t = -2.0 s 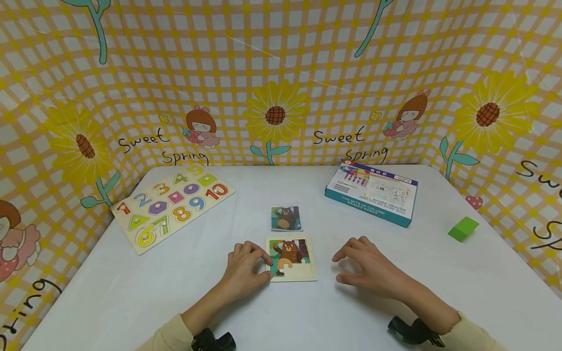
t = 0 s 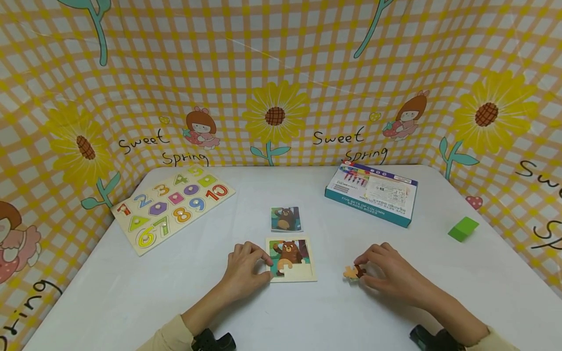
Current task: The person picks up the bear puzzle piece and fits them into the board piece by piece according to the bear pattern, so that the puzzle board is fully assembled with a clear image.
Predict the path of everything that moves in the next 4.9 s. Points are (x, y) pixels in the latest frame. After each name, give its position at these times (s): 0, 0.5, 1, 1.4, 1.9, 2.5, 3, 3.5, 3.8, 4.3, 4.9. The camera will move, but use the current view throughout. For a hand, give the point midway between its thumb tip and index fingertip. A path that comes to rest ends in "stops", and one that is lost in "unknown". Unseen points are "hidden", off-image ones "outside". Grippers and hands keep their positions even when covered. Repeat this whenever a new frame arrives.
orange and brown bear belly puzzle piece: (354, 272) (322, 267) (298, 268) (290, 268) stops
left hand: (286, 268) (286, 268) (286, 268) (286, 268) (286, 268) (292, 268) (298, 268) stops
right hand: (371, 271) (342, 266) (319, 268) (311, 268) (309, 268) (309, 268) (310, 268) (310, 268) (310, 269) (310, 269) (321, 267)

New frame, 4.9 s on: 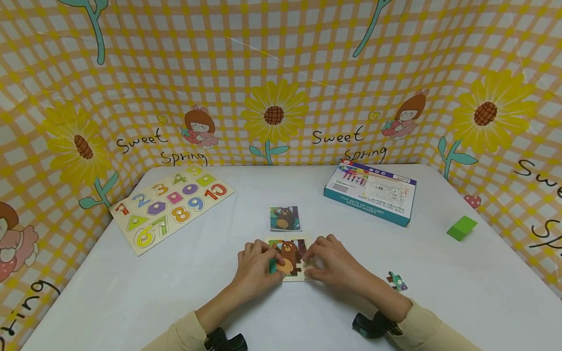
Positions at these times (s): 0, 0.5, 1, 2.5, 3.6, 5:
teal green corner puzzle piece: (397, 282) (397, 282) (397, 282) (397, 281) (340, 268) (306, 268)
right hand: (320, 267) (352, 267) (387, 274) (410, 279) (356, 268) (322, 267)

